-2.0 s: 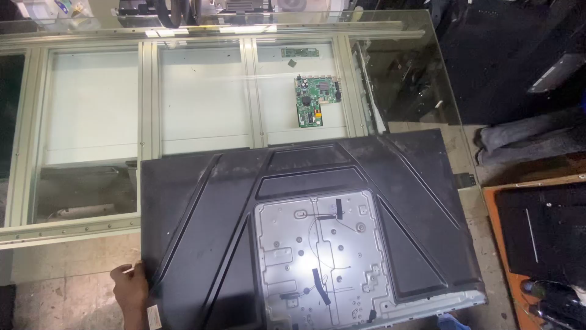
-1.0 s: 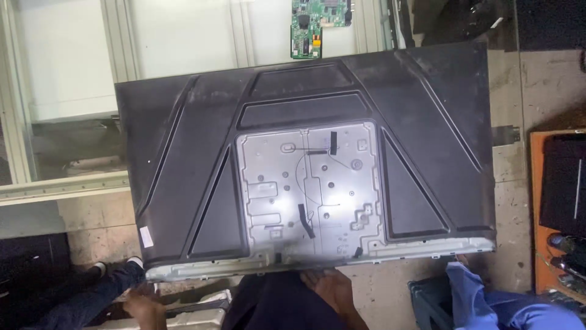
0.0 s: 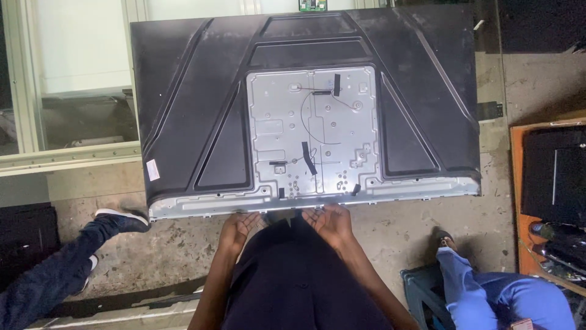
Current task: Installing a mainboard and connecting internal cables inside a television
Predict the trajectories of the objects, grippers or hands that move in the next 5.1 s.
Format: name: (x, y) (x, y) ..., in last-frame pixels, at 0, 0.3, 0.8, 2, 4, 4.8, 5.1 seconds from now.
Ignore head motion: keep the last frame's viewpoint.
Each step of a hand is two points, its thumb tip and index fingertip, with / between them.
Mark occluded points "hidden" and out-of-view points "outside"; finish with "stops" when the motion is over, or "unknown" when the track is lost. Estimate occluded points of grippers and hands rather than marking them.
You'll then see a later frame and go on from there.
green L-shaped mainboard: (313, 5) hidden hidden hidden outside (378, 220) (351, 230)
left hand: (245, 218)/(248, 213) (245, 217)/(248, 212) (247, 218)/(248, 212) (231, 213)/(234, 224) (256, 181)/(262, 181) (241, 159)/(251, 158) (256, 195)/(264, 194)
right hand: (327, 207)/(323, 207) (328, 208)/(322, 207) (327, 213)/(322, 212) (317, 208)/(312, 216) outside (379, 220)/(381, 239) (354, 237)/(352, 249)

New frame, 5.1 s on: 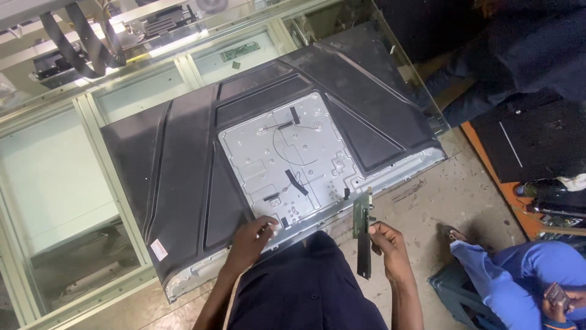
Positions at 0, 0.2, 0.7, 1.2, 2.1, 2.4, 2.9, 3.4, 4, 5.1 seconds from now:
green L-shaped mainboard: (363, 231) (370, 226) (382, 210) (388, 216) (385, 225) (384, 225) (382, 224) (381, 224) (384, 226) (384, 232)
left hand: (272, 228)/(278, 226) (281, 237)/(287, 236) (292, 236)/(298, 235) (298, 243)/(308, 208) (302, 249)/(306, 211) (303, 247)/(307, 212) (302, 249)/(306, 212) (303, 246)/(306, 212) (303, 247)/(307, 213) (238, 274)/(246, 271)
right hand: (369, 228)/(372, 240) (375, 223)/(378, 234) (385, 205)/(397, 219) (388, 210)/(406, 223) (388, 221)/(397, 233) (386, 220)/(395, 233) (385, 221)/(392, 232) (385, 221)/(394, 232) (388, 222)/(395, 234) (387, 230)/(393, 241)

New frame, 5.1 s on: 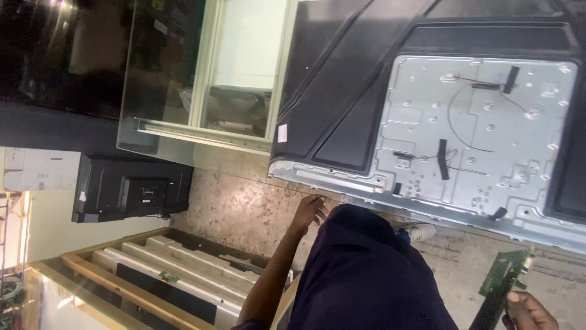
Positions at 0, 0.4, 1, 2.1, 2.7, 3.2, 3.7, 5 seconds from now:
green L-shaped mainboard: (502, 286) (458, 272) (386, 250) (398, 239) (397, 232) (399, 247) (461, 279) hidden
left hand: (323, 197)/(330, 200) (271, 179)/(268, 181) (269, 178)/(261, 178) unknown

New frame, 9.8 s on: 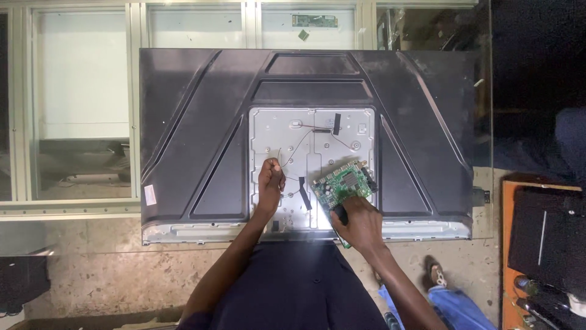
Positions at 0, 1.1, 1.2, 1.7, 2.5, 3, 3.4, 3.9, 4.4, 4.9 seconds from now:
green L-shaped mainboard: (342, 191) (339, 173) (339, 173) (340, 176) (346, 179) (344, 183) (345, 185) (344, 186) (357, 178) (344, 176)
left hand: (277, 165)/(279, 168) (285, 165)/(286, 167) (285, 165)/(286, 167) (286, 166)/(288, 167) (288, 166)/(290, 168) (288, 166)/(291, 168) (290, 169)/(294, 171) (290, 169)/(293, 171) (287, 166)/(291, 169) (285, 163)/(288, 166)
right hand: (330, 214)/(344, 212) (321, 186)/(333, 188) (322, 184)/(333, 188) (323, 187)/(334, 191) (327, 188)/(341, 193) (342, 188)/(350, 188) (346, 194)/(333, 193) (333, 183)/(335, 187) (360, 167)/(359, 170) (350, 168)/(345, 164)

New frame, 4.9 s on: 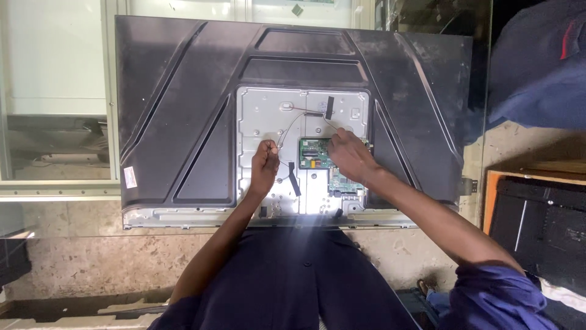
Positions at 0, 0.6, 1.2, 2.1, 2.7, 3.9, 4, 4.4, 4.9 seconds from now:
green L-shaped mainboard: (335, 163) (324, 157) (320, 154) stops
thin red and black cable: (287, 130) (288, 129) (288, 127) (289, 127) (288, 124) (294, 121) stops
left hand: (275, 148)/(277, 151) (274, 149)/(277, 151) (275, 150)/(277, 153) (272, 150)/(274, 153) (265, 147)/(266, 148) (300, 157)/(298, 157) (302, 159)/(300, 159) (312, 165)/(309, 161) (300, 183)/(299, 180)
right hand: (342, 155)/(336, 151) (330, 146)/(327, 144) (325, 141)/(325, 141) (346, 170)/(347, 159) (329, 147)/(329, 138) (365, 156)/(367, 150) (368, 164)/(369, 159) (359, 190)/(358, 185) (351, 191)/(353, 188)

